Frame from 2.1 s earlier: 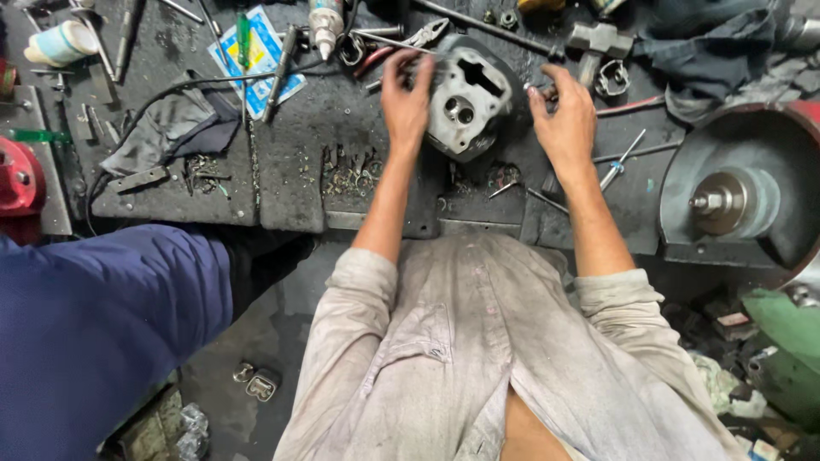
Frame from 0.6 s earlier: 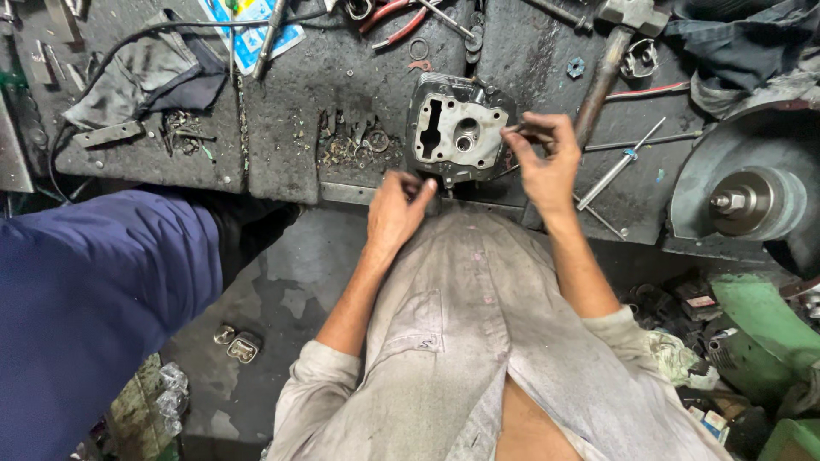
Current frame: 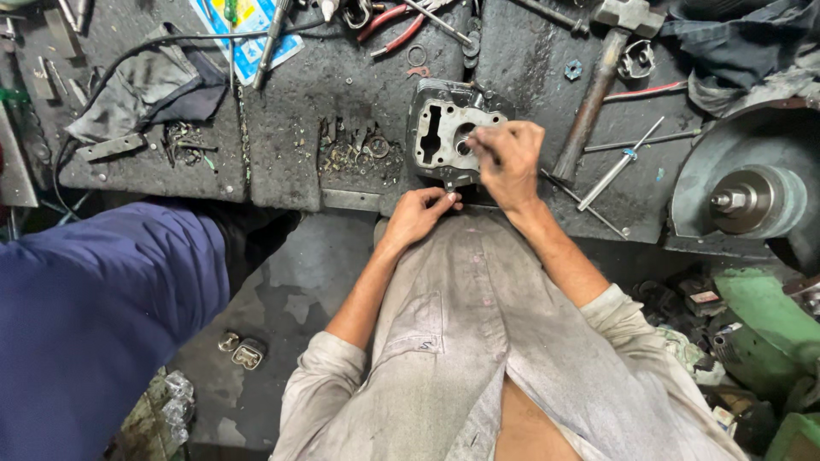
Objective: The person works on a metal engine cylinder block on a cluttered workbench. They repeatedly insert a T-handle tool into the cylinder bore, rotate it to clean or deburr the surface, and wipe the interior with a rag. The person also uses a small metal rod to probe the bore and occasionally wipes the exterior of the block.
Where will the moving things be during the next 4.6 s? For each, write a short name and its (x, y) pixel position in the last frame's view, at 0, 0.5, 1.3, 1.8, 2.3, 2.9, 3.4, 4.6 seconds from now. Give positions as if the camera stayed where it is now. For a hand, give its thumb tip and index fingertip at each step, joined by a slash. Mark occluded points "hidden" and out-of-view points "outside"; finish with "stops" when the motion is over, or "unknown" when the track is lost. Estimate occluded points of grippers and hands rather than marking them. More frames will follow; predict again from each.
finned metal engine cylinder head: (456, 131) (472, 90) (502, 49) (496, 45) (500, 49) (499, 55) (496, 57) (491, 62)
left hand: (453, 196)/(457, 199) (482, 140)/(466, 133) (533, 77)/outside (480, 83)/outside (492, 97)/outside (486, 93)/outside (501, 122)/(513, 19) (489, 115)/(507, 20)
right hand: (471, 145)/(478, 137) (499, 92)/(505, 53) outside outside outside outside outside/(508, 4) outside

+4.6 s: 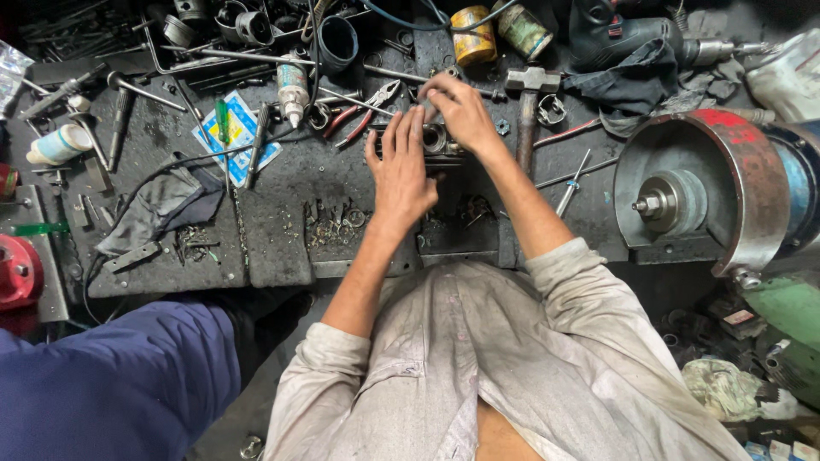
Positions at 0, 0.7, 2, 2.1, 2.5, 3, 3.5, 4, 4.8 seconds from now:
finned metal engine cylinder head: (424, 141) (426, 140) (426, 141) (425, 139) (426, 143) (398, 199) (397, 206) (407, 207) (415, 201)
left hand: (429, 181)/(418, 112) (432, 184)/(420, 114) (446, 175)/(419, 110) (459, 179)/(420, 112) (459, 172)/(424, 112) (391, 237)/(383, 229) (405, 236)/(378, 236) (405, 236)/(387, 219) (414, 182)/(391, 151)
right hand: (434, 94)/(427, 95) (432, 93)/(423, 93) (438, 80)/(423, 88) (435, 82)/(420, 99) (430, 93)/(420, 95) (416, 203)/(410, 192) (406, 221)/(409, 210) (521, 105)/(519, 86) (494, 70)/(495, 59)

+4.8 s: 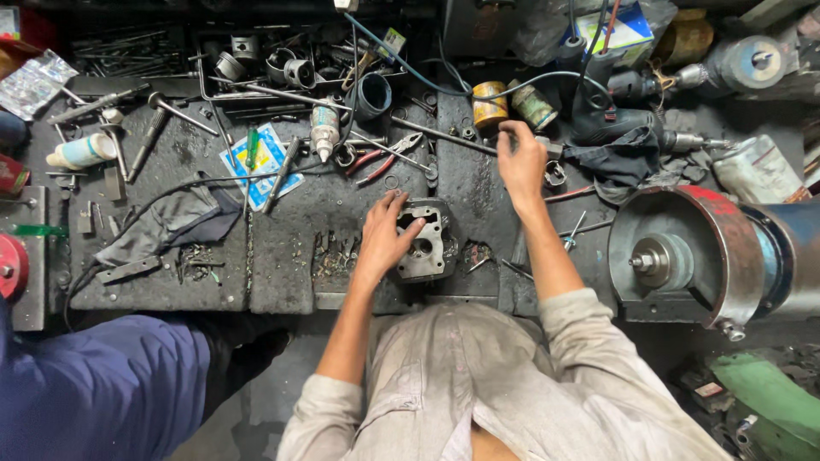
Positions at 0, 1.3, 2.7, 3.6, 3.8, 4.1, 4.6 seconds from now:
finned metal engine cylinder head: (420, 241) (439, 199) (441, 202) (441, 206) (439, 201) (437, 194) (438, 210)
steel T-handle cutter tool: (568, 245) (512, 257) (429, 238) (420, 200) (418, 191) (420, 191) (408, 186)
left hand: (421, 222)/(402, 192) (401, 231)/(425, 165) (425, 175)/(424, 165) (432, 179)/(431, 171) (432, 179)/(430, 172) (431, 178)/(431, 167) (437, 188)/(437, 179)
right hand: (503, 134)/(504, 125) (562, 242)/(527, 237) (447, 242)/(451, 226) (452, 231)/(444, 210) (450, 237)/(442, 208) (447, 243)/(445, 220) (482, 203)/(500, 187)

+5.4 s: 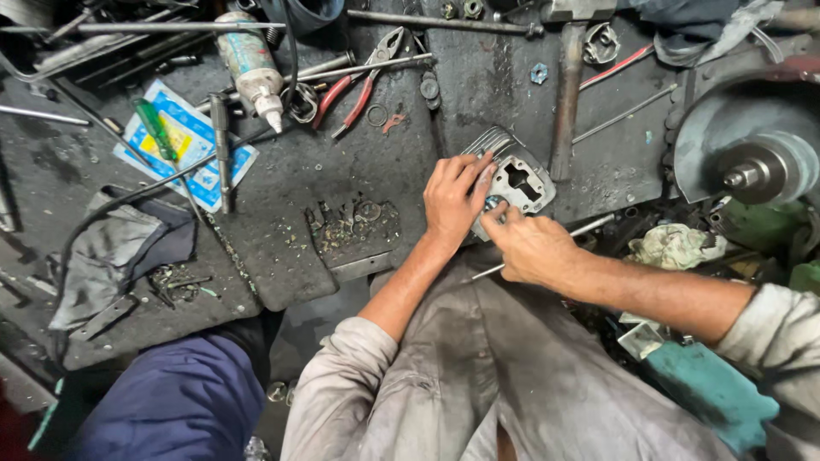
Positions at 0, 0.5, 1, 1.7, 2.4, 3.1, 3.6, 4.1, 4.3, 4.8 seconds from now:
finned metal engine cylinder head: (507, 186) (503, 188) (493, 185) (491, 190) (494, 188) (501, 193) (494, 191) (499, 195) stops
left hand: (491, 170)/(489, 153) (487, 169)/(483, 155) (474, 168)/(471, 156) (476, 168)/(472, 156) (481, 172)/(477, 160) stops
right hand: (516, 251)/(502, 213) (554, 220)/(553, 197) (498, 253)/(484, 216) (532, 265)/(529, 213) (532, 224)/(522, 207) (500, 237)/(499, 211) (554, 196)/(542, 199) (536, 267)/(515, 219) (505, 257)/(500, 221) (541, 223)/(544, 199)

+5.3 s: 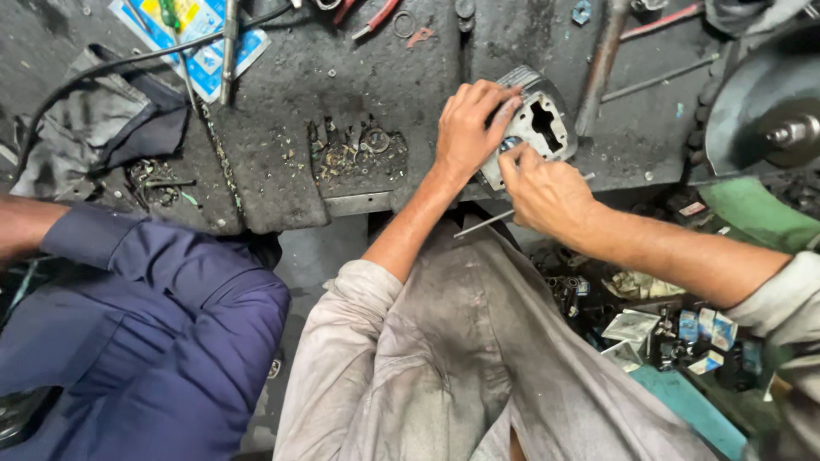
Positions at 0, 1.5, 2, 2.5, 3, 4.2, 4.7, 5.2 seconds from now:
right hand: (521, 187)/(519, 148) (528, 201)/(522, 157) (598, 166)/(611, 137) (527, 193)/(522, 159) (591, 184)/(617, 136) (573, 210)/(558, 163) (522, 183)/(524, 157) (567, 216)/(560, 175)

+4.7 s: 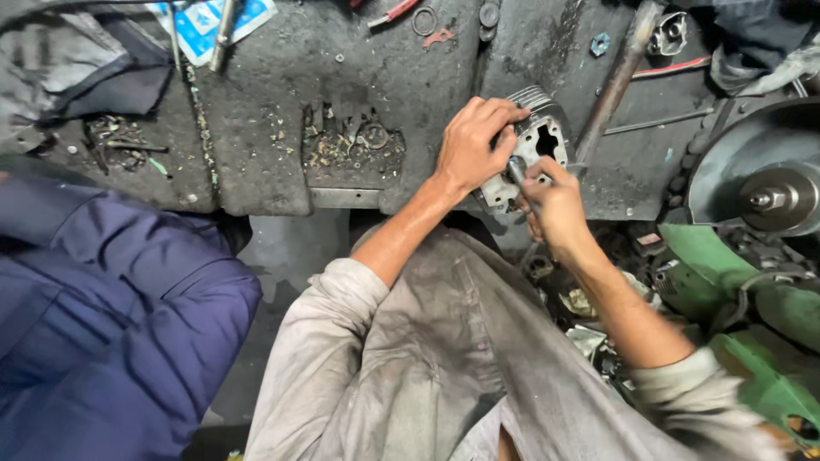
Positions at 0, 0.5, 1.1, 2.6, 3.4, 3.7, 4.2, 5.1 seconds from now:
finned metal engine cylinder head: (525, 150) (525, 145) (523, 143) (529, 130) (537, 35) (537, 35) (537, 35) (516, 59)
steel T-handle cutter tool: (529, 192) (535, 197) (529, 192) (805, 217) stops
dark blue-grey rag: (762, 45) (762, 45) (762, 45) (762, 45) (762, 45) (762, 45) (613, 331) (541, 92)
left hand: (509, 129)/(521, 112) (506, 126)/(517, 110) (504, 126)/(515, 108) (544, 99)/(534, 89) (508, 76)/(492, 62) (494, 86)/(485, 66) (661, 330)/(723, 264) (514, 132)/(503, 40)
right hand: (513, 196)/(516, 170) (555, 233)/(553, 192) (536, 171)/(515, 176) (526, 183)/(529, 161) outside outside (680, 291)/(724, 273) (517, 143)/(533, 105)

